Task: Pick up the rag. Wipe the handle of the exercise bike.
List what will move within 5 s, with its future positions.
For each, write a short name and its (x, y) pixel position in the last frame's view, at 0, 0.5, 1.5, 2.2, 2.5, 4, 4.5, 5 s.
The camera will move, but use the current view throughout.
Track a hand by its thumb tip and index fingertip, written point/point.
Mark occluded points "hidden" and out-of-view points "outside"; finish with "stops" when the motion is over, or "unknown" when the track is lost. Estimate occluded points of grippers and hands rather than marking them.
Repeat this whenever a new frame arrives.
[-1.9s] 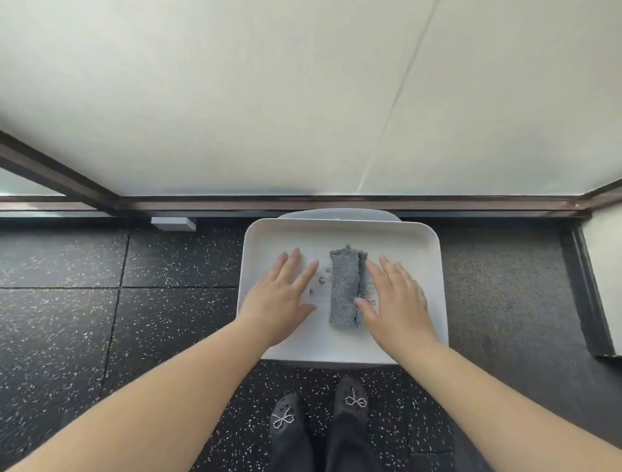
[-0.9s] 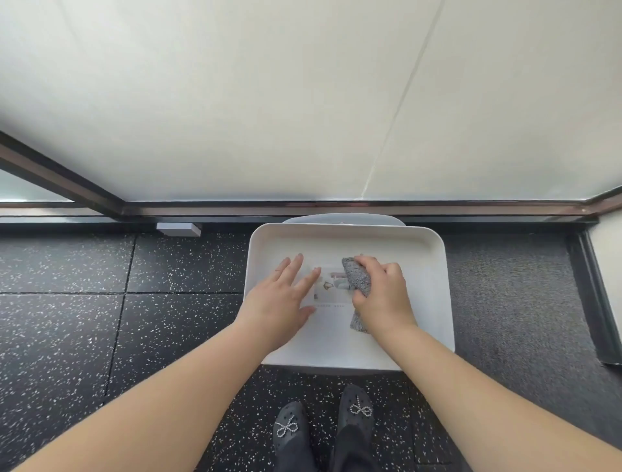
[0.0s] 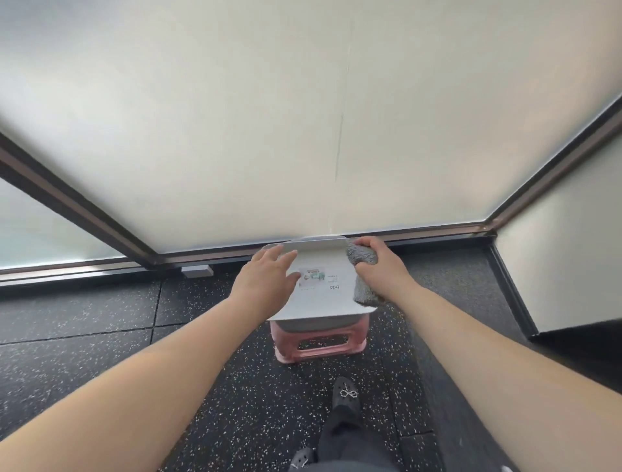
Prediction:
gray rag: (363, 272) (410, 393) outside hidden hidden hidden hidden hidden
left hand: (299, 269)/(294, 245) (310, 345)/(308, 311) outside outside unknown
right hand: (361, 266)/(354, 243) (385, 347)/(392, 344) outside unknown

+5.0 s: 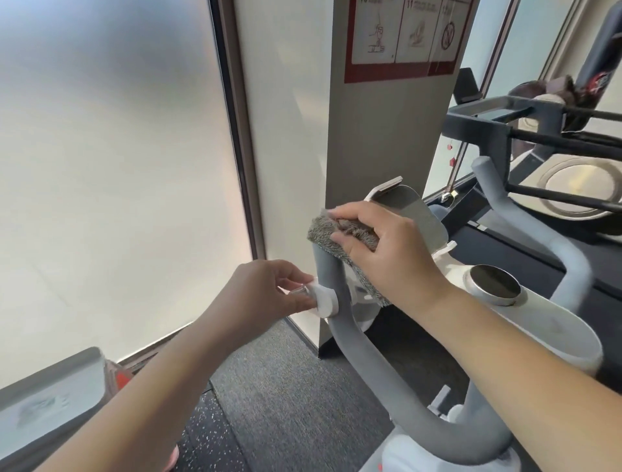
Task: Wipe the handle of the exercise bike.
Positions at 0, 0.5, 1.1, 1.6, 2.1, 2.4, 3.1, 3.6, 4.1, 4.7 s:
gray rag: (348, 255) (349, 264) (351, 276) (365, 316) (364, 344) (379, 337) (421, 408) (455, 441) (498, 436) (526, 386)
left hand: (318, 300)/(315, 285) (317, 299)/(313, 284) (315, 299)/(314, 284) (316, 296)/(315, 281) (311, 307)/(315, 275) (316, 342)/(311, 282) (353, 373)/(339, 309) (403, 415)/(402, 384) (415, 405)/(413, 387) (406, 392)/(407, 392)
right hand: (336, 232)/(330, 209) (359, 249)/(337, 231) (334, 278)/(341, 265) (344, 317)/(354, 308) (349, 347)/(351, 337) (362, 327)/(364, 320) (406, 416)/(393, 401) (457, 455)/(437, 433) (515, 447)/(482, 426) (546, 393)/(517, 376)

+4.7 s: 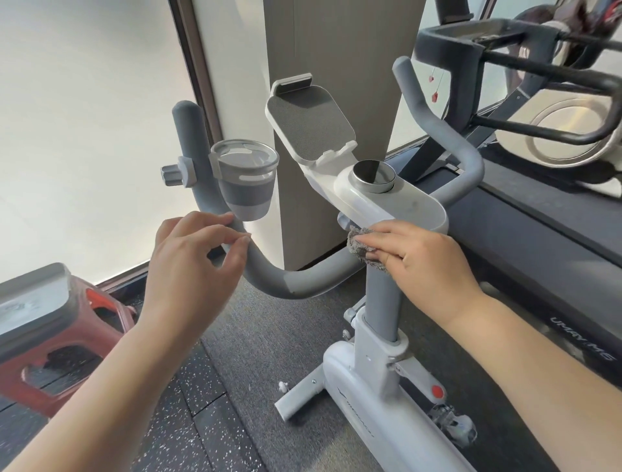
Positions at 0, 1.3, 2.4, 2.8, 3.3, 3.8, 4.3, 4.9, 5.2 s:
gray rag: (362, 247) (278, 280) (248, 156) (244, 149) (225, 150) (245, 186) (241, 193) (250, 223) (284, 239)
left hand: (242, 240)/(246, 243) (235, 245)/(244, 237) (180, 172)/(162, 124) (189, 174)/(175, 127) (190, 174)/(177, 129) (191, 174)/(177, 130) (189, 172)/(179, 133) stops
right hand: (376, 252)/(356, 239) (289, 295)/(270, 276) (231, 118)/(226, 109) (213, 117)/(202, 122) (187, 105)/(195, 113) (212, 155)/(205, 143) (213, 147)/(210, 154) (219, 187)/(224, 187) (242, 228)/(248, 223)

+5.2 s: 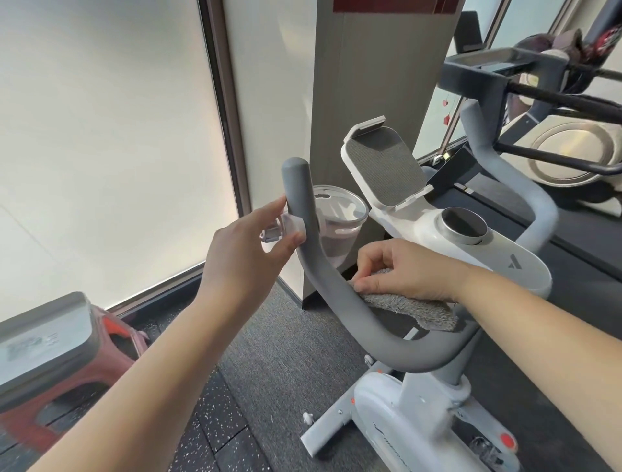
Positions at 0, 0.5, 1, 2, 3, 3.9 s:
gray rag: (406, 307) (397, 301) (401, 312) (486, 333) (515, 324) (521, 425)
left hand: (302, 233)/(288, 192) (307, 254)/(289, 203) (351, 309)/(341, 273) (347, 305)/(342, 278) (345, 306)/(342, 281) (357, 313)/(354, 290)
right hand: (352, 290)/(362, 286) (337, 275)/(350, 272) (341, 275)/(354, 280) (433, 335)/(411, 336) (450, 294)/(445, 306) (510, 369)/(492, 363)

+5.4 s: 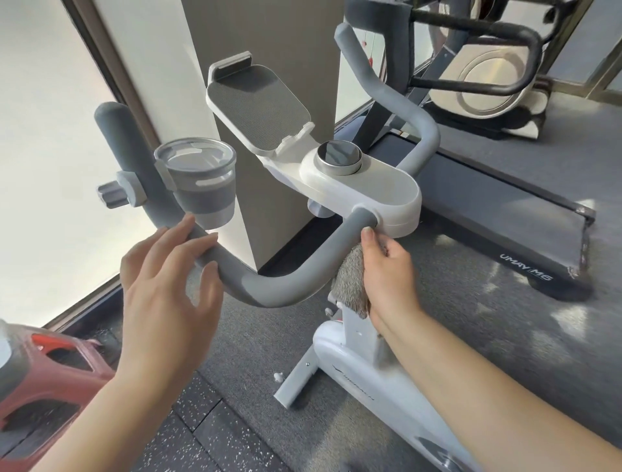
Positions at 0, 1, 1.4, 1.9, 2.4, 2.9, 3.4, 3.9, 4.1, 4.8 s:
gray rag: (352, 280) (280, 345) (267, 345) (187, 336) (154, 278) (138, 263) (170, 308) (230, 355) (256, 359) (299, 354)
left hand: (212, 264)/(211, 238) (190, 272)/(211, 239) (154, 249)/(179, 234) (122, 200)/(72, 143) (123, 213)/(109, 167) (114, 210)/(115, 167) (131, 230)/(134, 202) (205, 274)/(216, 242) (211, 274)/(227, 249) (214, 297)/(225, 259)
right hand: (363, 223)/(355, 230) (304, 284)/(295, 290) (292, 280)/(291, 285) (227, 281)/(242, 281) (190, 232)/(198, 239) (162, 214)/(171, 224) (195, 252)/(208, 259) (250, 297)/(249, 304) (268, 302)/(270, 298) (297, 305)/(309, 290)

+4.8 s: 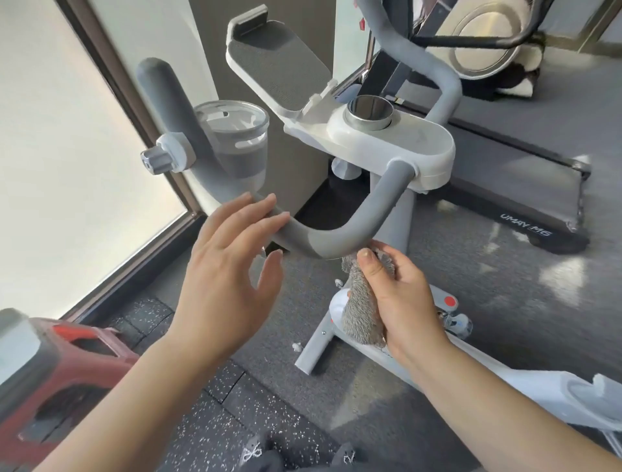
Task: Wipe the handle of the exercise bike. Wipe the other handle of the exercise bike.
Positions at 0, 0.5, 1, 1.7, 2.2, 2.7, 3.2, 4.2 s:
gray rag: (362, 300) (360, 398) outside outside outside outside outside outside
left hand: (277, 252)/(284, 214) (272, 365)/(279, 324) outside/(342, 458) outside outside outside outside outside
right hand: (359, 253)/(361, 242) (338, 376)/(363, 340) outside outside outside outside outside outside

